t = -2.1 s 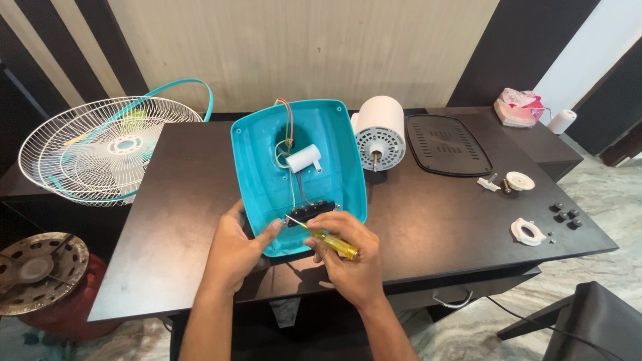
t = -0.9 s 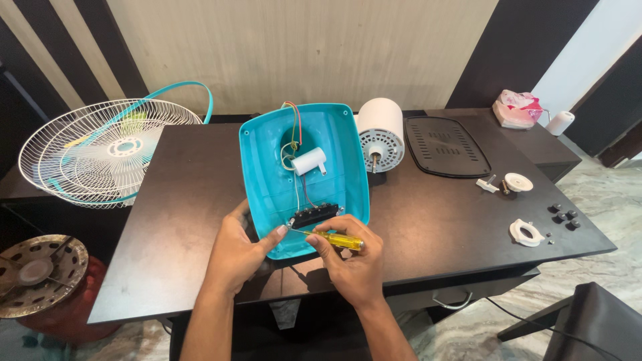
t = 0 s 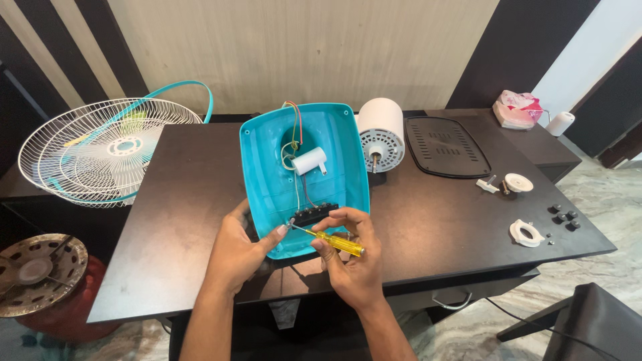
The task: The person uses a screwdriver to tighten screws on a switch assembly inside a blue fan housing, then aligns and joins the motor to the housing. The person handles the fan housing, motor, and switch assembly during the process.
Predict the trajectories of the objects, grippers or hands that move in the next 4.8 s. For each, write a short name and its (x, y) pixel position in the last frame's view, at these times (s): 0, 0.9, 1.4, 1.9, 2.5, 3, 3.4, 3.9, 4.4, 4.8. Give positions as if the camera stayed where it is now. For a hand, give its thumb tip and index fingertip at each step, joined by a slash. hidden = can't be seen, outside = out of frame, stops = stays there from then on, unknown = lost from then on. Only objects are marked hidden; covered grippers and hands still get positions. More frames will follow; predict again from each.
yellow screwdriver: (332, 241) (317, 247) (309, 247) (300, 250) (300, 252) (299, 248) (302, 250) (300, 243) stops
right hand: (312, 240)/(330, 213) (300, 248)/(331, 223) (294, 256)/(306, 234) (284, 260)/(310, 257) (289, 262)/(311, 255) (302, 253)/(305, 255) (288, 253)/(303, 238) (300, 252)/(307, 244) (297, 248)/(298, 244) (295, 249)/(303, 241)

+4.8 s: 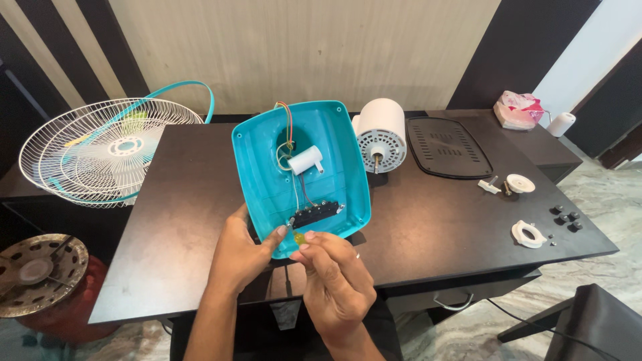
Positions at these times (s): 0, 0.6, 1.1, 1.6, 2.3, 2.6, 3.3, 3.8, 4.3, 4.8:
right hand: (296, 248)/(304, 240) (291, 257)/(303, 234) (314, 239)/(316, 229) (303, 246)/(313, 232) (301, 252)/(306, 239) (299, 253)/(310, 241) (294, 263)/(306, 248) (304, 252)/(326, 250) (298, 255)/(317, 253) (302, 252)/(318, 247)

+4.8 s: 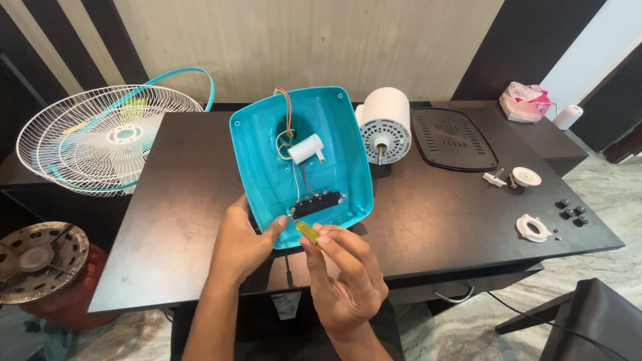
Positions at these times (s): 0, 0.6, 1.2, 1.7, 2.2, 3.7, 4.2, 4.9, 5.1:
right hand: (303, 242)/(319, 238) (296, 250)/(321, 241) (309, 239)/(321, 228) (300, 250)/(313, 245) (297, 252)/(309, 246) (291, 258)/(303, 242) (310, 245)/(311, 237) (316, 237)/(313, 230) (297, 254)/(309, 236)

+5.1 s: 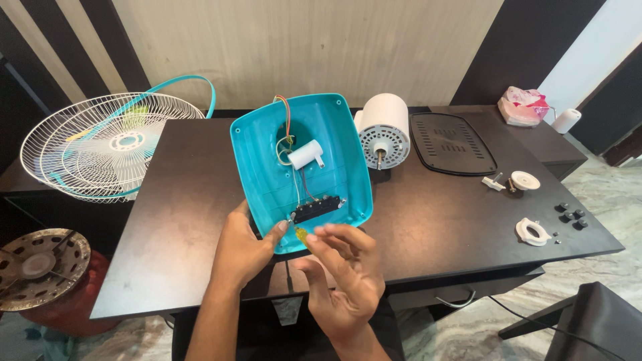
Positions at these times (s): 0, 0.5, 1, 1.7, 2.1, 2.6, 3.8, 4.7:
yellow screwdriver: (302, 235) (305, 235) (319, 222) (313, 237) (314, 238) (313, 239) (301, 241) (302, 243)
right hand: (297, 258)/(309, 241) (318, 245)/(317, 235) (313, 242)/(322, 235) (314, 246)/(331, 239) (317, 248)/(334, 242) (314, 248)/(330, 242) (299, 257)/(306, 250) (291, 269)/(304, 260)

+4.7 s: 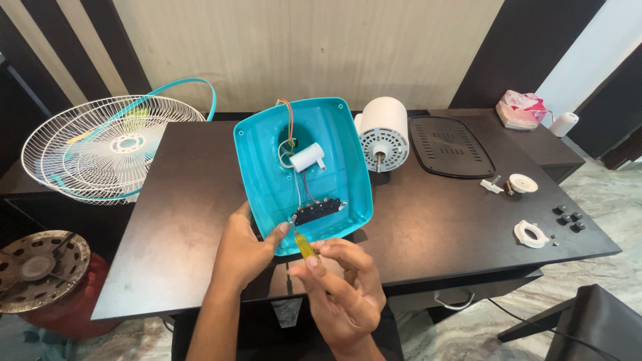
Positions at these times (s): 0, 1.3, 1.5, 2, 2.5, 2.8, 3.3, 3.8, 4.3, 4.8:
right hand: (292, 270)/(305, 261) (302, 264)/(308, 260) (311, 256)/(312, 252) (310, 259)/(311, 255) (299, 267)/(308, 258) (312, 254)/(313, 252) (311, 258)/(310, 256) (305, 263)/(309, 255) (297, 272)/(311, 254) (317, 256)/(316, 244)

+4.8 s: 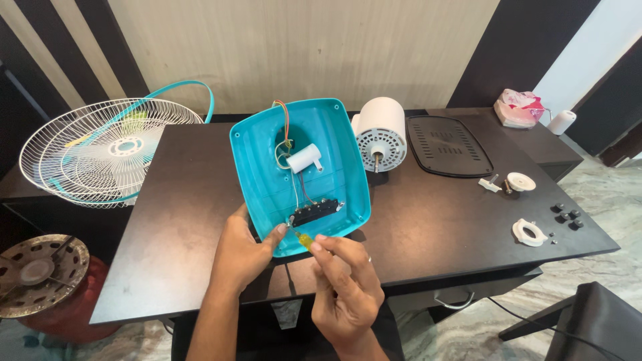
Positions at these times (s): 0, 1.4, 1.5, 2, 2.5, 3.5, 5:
yellow screwdriver: (306, 241) (309, 247) (312, 243) (341, 245) (319, 244) (517, 217) (413, 243)
small silver screw: hidden (292, 220) (292, 220) (293, 220) (291, 224) hidden (487, 204)
right hand: (315, 257)/(314, 246) (305, 262)/(317, 252) (317, 256)/(320, 247) (315, 232)/(319, 220) (290, 229)/(293, 225) (491, 210)/(497, 206) (407, 205)/(389, 201)

